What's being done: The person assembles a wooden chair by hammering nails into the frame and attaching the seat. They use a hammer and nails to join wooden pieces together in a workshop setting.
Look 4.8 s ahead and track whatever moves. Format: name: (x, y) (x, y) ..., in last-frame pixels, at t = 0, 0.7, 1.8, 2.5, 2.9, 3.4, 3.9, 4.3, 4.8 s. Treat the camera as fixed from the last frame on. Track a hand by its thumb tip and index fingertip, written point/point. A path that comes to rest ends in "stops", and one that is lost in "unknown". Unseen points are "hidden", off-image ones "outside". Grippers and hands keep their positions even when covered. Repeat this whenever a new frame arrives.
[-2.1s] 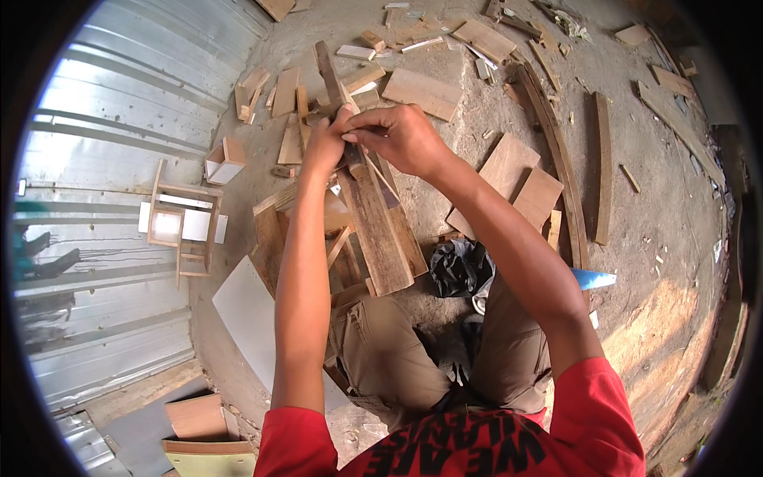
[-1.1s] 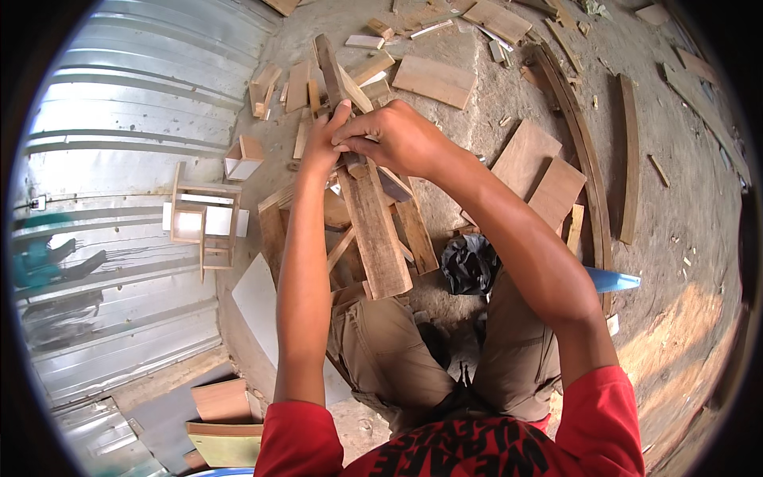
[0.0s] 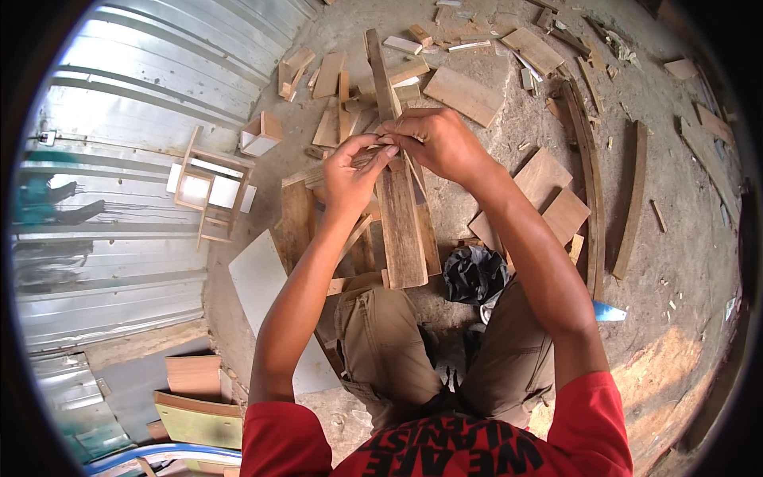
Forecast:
claw hammer with wooden handle: hidden (498, 217) (438, 158) (407, 150) (406, 132) (470, 124) (478, 163) (450, 153) (394, 167)
left hand: (391, 150)/(385, 139) (394, 143)/(390, 138) (395, 146)/(391, 142) (395, 145)/(392, 142) (397, 145)/(393, 143) (418, 154)/(377, 125) stops
right hand: (398, 142)/(386, 127) (478, 173)/(496, 167) (481, 211)/(490, 222) (467, 206)/(484, 205) (465, 206)/(485, 212) (473, 176)/(484, 196) (471, 206)/(488, 225) (457, 201)/(474, 219) (445, 226)/(466, 221)

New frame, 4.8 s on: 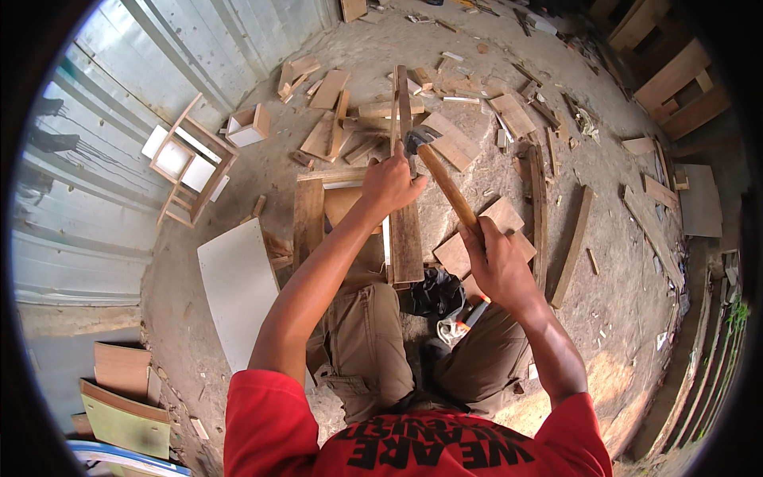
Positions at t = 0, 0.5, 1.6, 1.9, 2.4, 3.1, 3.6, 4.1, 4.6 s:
claw hammer with wooden handle: (445, 182) (450, 164) (450, 161) (446, 147) (443, 174) (444, 154) (445, 161) stops
left hand: (420, 181)/(393, 146) (419, 179)/(392, 143) (416, 178)/(421, 145) (416, 179)/(421, 146) stops
right hand: (466, 233)/(477, 233) (471, 222)/(484, 225) (475, 199)/(488, 212) (474, 196)/(485, 210) (473, 218)/(486, 218) (477, 199)/(489, 209) stops

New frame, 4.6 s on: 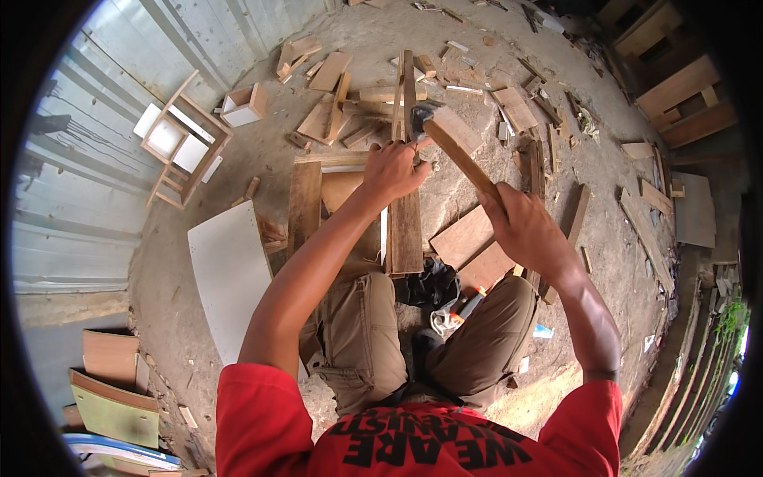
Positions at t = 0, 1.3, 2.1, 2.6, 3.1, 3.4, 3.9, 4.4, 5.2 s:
small wooden chair: (403, 204) (395, 190) (406, 198) (399, 197) (410, 199) stops
claw hammer with wooden handle: (458, 156) (444, 187) (482, 107) (457, 154) (516, 100) (491, 108) (468, 161) (445, 167) (456, 164)
left hand: (421, 166)/(426, 141) (417, 126)/(412, 137) (420, 111)/(409, 132) (413, 115)/(408, 131) (425, 108)/(418, 137) (424, 108)/(415, 131) (411, 108)/(402, 125) (422, 106)/(419, 125) (415, 105)/(413, 127)
right hand: (489, 191)/(500, 203) (400, 232)/(423, 233) (498, 176)/(507, 185) (487, 200)/(498, 201) (511, 180)/(516, 187) (508, 182)/(515, 189) (492, 205)/(503, 208) (468, 220)/(479, 220) (480, 215)/(491, 214)

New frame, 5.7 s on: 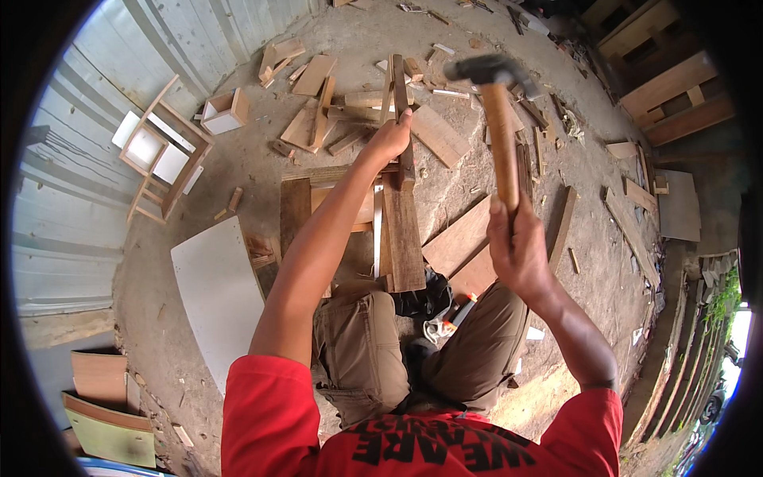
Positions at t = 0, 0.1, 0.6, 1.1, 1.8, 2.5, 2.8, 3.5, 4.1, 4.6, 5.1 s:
small wooden chair: (399, 207) (401, 207) (397, 209) (392, 209) (398, 206) (400, 203) (396, 200) (388, 203) (398, 189) (369, 209) (366, 230)
claw hammer with wooden handle: (501, 137) (455, 187) (508, 137) (463, 151) (467, 161) (493, 135) (445, 188) (516, 292) hidden hidden (503, 329)
left hand: (407, 110)/(404, 138) (410, 111)/(404, 135) (403, 111)/(399, 135) (393, 110)/(394, 134) (405, 108)/(400, 136) (402, 107)/(400, 134) (398, 105)/(396, 133) (364, 94)/(353, 120) (258, 173)/(298, 175) (237, 194)/(274, 202) (234, 224)/(273, 225)
right hand: (485, 218)/(498, 225) (477, 240)/(489, 238) (483, 217)/(493, 219) (484, 205)/(494, 213) (476, 228)/(487, 232) (483, 214)/(493, 218) (468, 228)/(480, 229) (510, 313)/(514, 316) (501, 175)/(507, 158) (469, 160)/(450, 175) (479, 217)/(445, 218)

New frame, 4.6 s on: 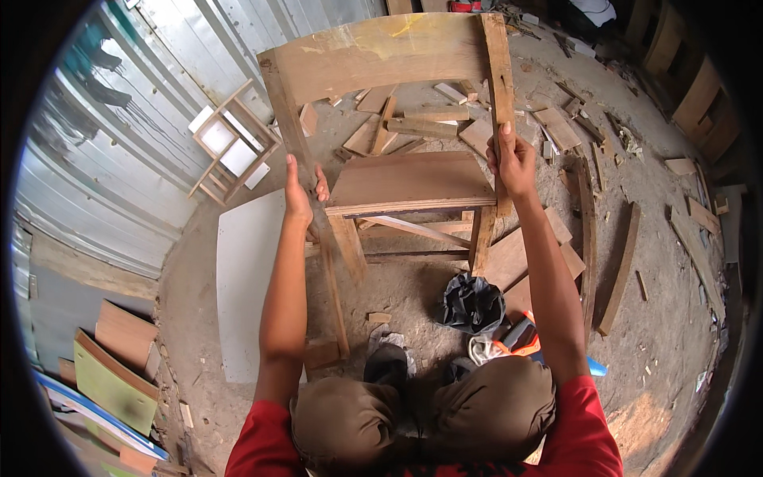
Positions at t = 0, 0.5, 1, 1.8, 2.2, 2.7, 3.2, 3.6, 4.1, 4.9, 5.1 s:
small wooden chair: (408, 179) (402, 198) (403, 185) (396, 205) (391, 213) (396, 228) (403, 225) (429, 175) (429, 176) (421, 177) (417, 180)
left hand: (285, 155)/(320, 173) (277, 182)/(317, 196) (270, 169)/(313, 178) (274, 179)/(317, 189) (254, 186)/(304, 189) (248, 204)/(289, 189) (321, 251)/(328, 253) (362, 173)/(364, 169) (377, 151)/(383, 152) (395, 232)/(387, 212) (385, 236)/(379, 213)
right hand: (505, 127)/(492, 150) (521, 183)/(489, 194) (538, 154)/(499, 164) (516, 196)/(489, 203) (513, 218)/(488, 209) (543, 204)/(521, 185) (469, 205)/(461, 201) (481, 201)/(484, 198) (444, 228)/(466, 234) (462, 188)/(476, 195) (461, 188)/(473, 196)

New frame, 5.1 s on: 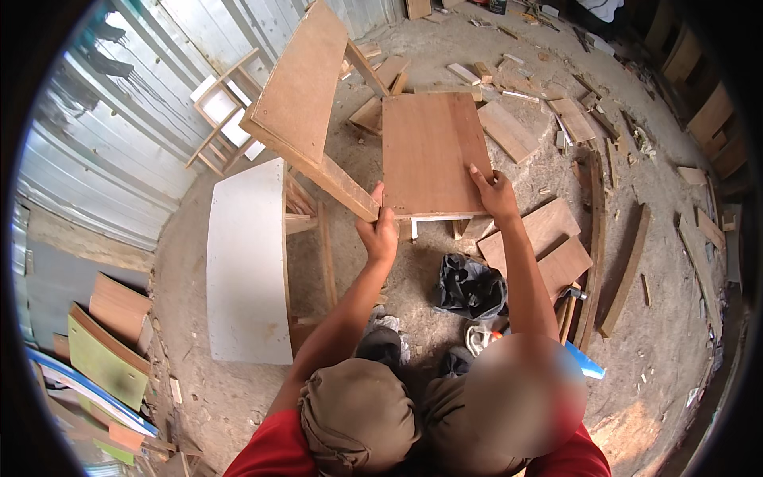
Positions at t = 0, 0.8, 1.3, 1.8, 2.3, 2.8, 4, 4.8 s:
small wooden chair: (427, 155) (432, 155) (431, 156) (451, 126) (434, 136) (454, 151) (434, 152) (430, 166)
left hand: (389, 211)/(384, 186) (396, 208)/(391, 184) (388, 219)/(381, 175) (386, 192)/(378, 168) (375, 205)/(371, 184) (384, 208)/(382, 192) (347, 136)/(356, 144) (320, 155)/(356, 154)
right hand: (473, 166)/(485, 177) (473, 168)/(487, 176) (474, 161)/(479, 178) (493, 172)/(496, 174) (472, 183)/(479, 183) (475, 193)/(488, 193) (457, 191)/(457, 196) (464, 90)/(477, 94)

